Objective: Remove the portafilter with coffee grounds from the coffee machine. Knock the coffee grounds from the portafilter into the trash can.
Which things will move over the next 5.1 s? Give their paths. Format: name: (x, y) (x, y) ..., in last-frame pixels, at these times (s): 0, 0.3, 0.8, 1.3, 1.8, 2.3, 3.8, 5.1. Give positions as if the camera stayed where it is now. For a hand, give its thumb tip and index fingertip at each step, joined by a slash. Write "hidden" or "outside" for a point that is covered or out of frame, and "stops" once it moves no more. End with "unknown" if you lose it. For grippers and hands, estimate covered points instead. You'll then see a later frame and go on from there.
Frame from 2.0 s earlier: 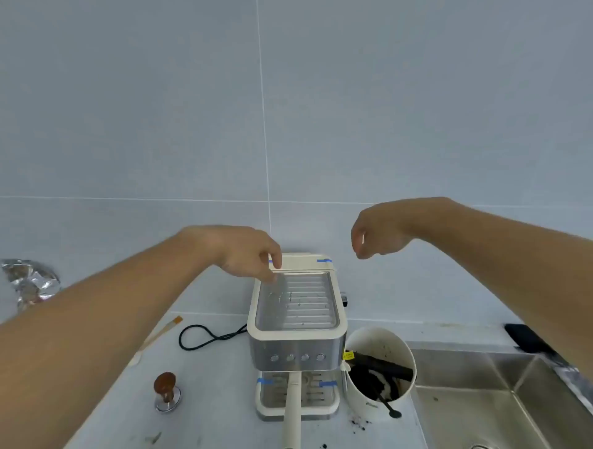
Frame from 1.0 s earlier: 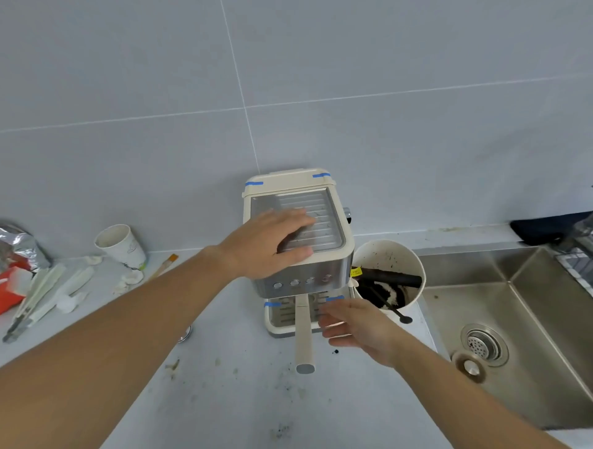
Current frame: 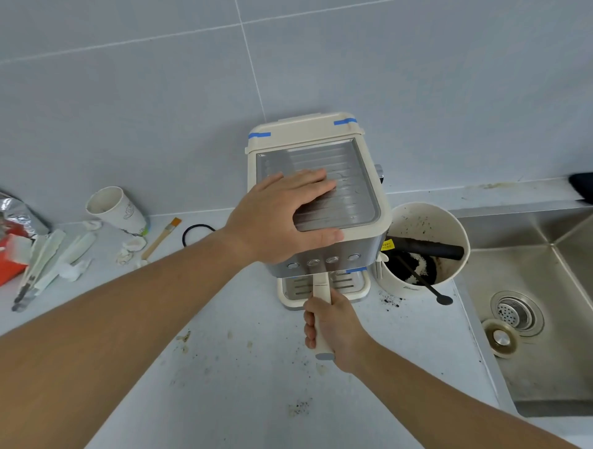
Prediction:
cream-handled portafilter: (321, 287) (319, 287) (319, 288) (299, 287) (287, 287) (272, 283) (347, 369) (527, 276)
left hand: (339, 230)/(334, 176) (342, 230)/(335, 176) (342, 230)/(335, 177) (342, 230)/(334, 178) (340, 230)/(334, 179) (342, 228)/(333, 178) (340, 229)/(333, 180) (346, 205)/(335, 176)
right hand: (307, 312)/(307, 305) (306, 310)/(305, 301) (304, 306)/(303, 299) (279, 303)/(282, 295) (259, 305)/(268, 284) (246, 287)/(262, 279) (325, 410)/(325, 382) (501, 315)/(460, 279)

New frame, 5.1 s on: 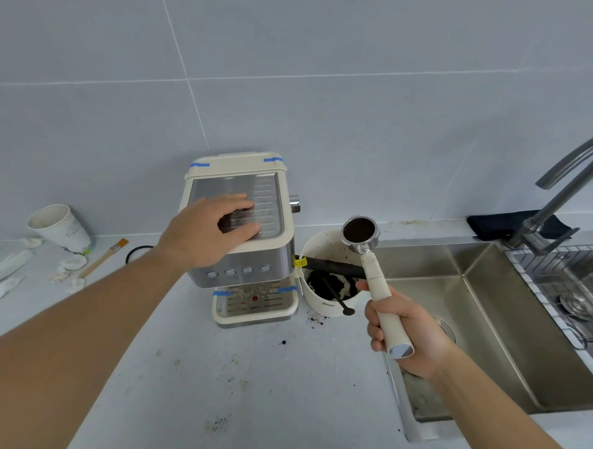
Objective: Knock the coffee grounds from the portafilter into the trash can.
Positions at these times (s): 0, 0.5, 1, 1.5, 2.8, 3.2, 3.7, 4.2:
cream-handled portafilter: (376, 278) (379, 272) (381, 271) (375, 268) (363, 275) (361, 274) (367, 274) (378, 272)
right hand: (370, 314)/(351, 288) (381, 282)/(370, 283) (383, 285)/(368, 269) (377, 286)/(374, 262) (370, 294)/(368, 269) (368, 295)/(366, 268) (371, 293)/(371, 273) (377, 293)/(374, 286)

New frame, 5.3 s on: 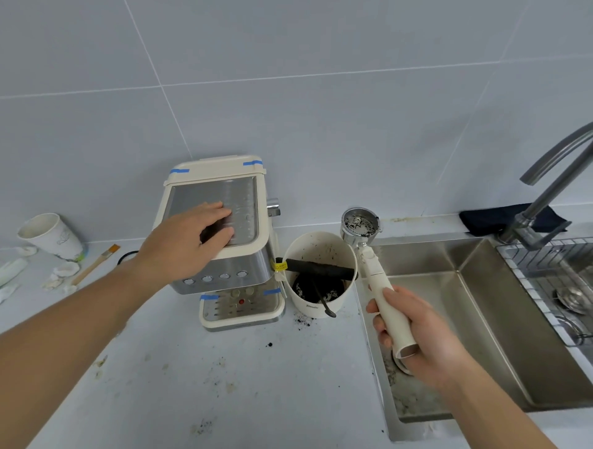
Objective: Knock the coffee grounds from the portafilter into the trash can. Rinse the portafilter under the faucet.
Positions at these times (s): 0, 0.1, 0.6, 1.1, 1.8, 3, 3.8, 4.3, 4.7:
cream-handled portafilter: (377, 276) (387, 272) (473, 260) (528, 272) (525, 260) (515, 254) stops
left hand: (229, 230)/(232, 211) (247, 235)/(251, 227) (414, 246)/(419, 248) (520, 252)/(521, 254) (525, 252)/(527, 242) (516, 248)/(514, 236) (517, 244)/(522, 231) (513, 244)/(517, 231) (516, 246)/(517, 233)
right hand: (378, 296)/(369, 298) (389, 292)/(378, 295) (484, 277)/(460, 279) (543, 292)/(514, 287) (568, 251)/(560, 244) (565, 222)/(562, 225) (568, 226)/(565, 227) stops

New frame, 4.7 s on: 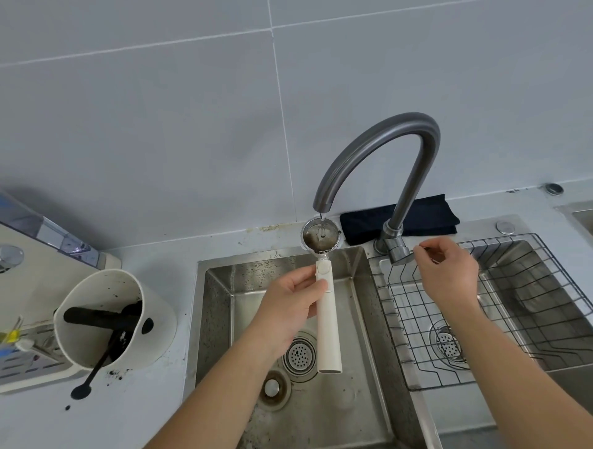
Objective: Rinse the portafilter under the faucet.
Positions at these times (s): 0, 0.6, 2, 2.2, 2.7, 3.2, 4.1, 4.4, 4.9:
cream-handled portafilter: (325, 291) (332, 293) (338, 286) (337, 293) (308, 297) (303, 285) (317, 291) (314, 289) (308, 285)
left hand: (328, 285)/(332, 267) (336, 287)/(340, 272) (338, 276)/(345, 268) (339, 280)/(345, 277) (317, 282)/(321, 279) (308, 278)/(311, 256) (327, 279)/(331, 273) (325, 276)/(327, 268) (313, 275)/(318, 268)

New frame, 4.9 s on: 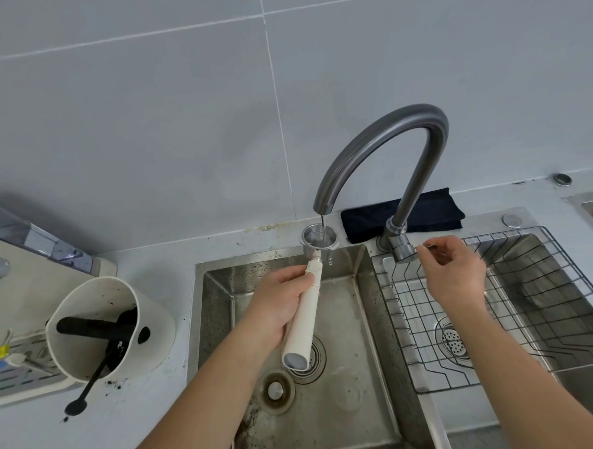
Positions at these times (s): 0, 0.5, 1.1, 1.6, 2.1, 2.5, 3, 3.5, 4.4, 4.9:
cream-handled portafilter: (309, 289) (316, 287) (324, 255) (329, 243) (324, 269) (306, 285) (291, 290) (295, 274) (321, 269) (299, 297)
left hand: (315, 278)/(320, 270) (319, 272)/(334, 280) (327, 243)/(338, 247) (329, 232)/(341, 237) (328, 254)/(333, 246) (310, 274)/(317, 257) (302, 288)/(307, 257) (308, 277)/(309, 249) (324, 260)/(329, 252) (306, 290)/(311, 275)

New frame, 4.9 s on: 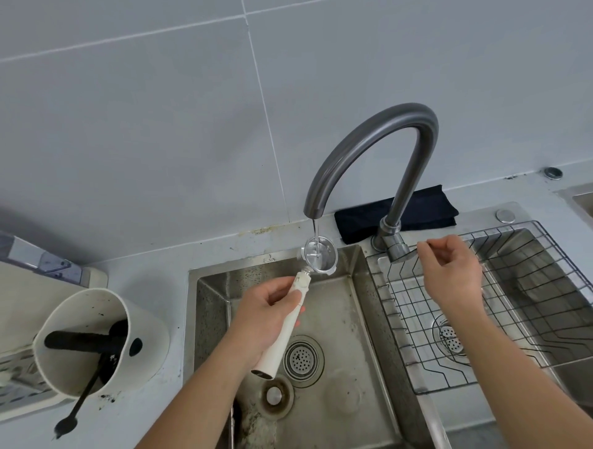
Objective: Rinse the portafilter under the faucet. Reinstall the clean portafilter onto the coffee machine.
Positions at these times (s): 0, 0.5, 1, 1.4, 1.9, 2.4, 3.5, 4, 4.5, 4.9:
cream-handled portafilter: (294, 302) (264, 295) (254, 297) (257, 298) (263, 301) (268, 306) (267, 346) (241, 372) (172, 412) (79, 448)
left hand: (300, 294)/(305, 279) (280, 299)/(280, 273) (272, 302)/(271, 278) (263, 290)/(264, 273) (266, 295)/(268, 280) (271, 300)/(273, 286) (271, 334)/(273, 318) (244, 355)/(246, 343) (170, 396)/(173, 380) (73, 432)/(89, 406)
right hand: (422, 242)/(424, 245) (422, 242)/(424, 246) (422, 241)/(424, 246) (419, 246)/(423, 242) (419, 235)/(423, 229) (419, 235)/(424, 231) (347, 317)/(341, 311) (237, 429)/(243, 397) outside/(174, 439) outside

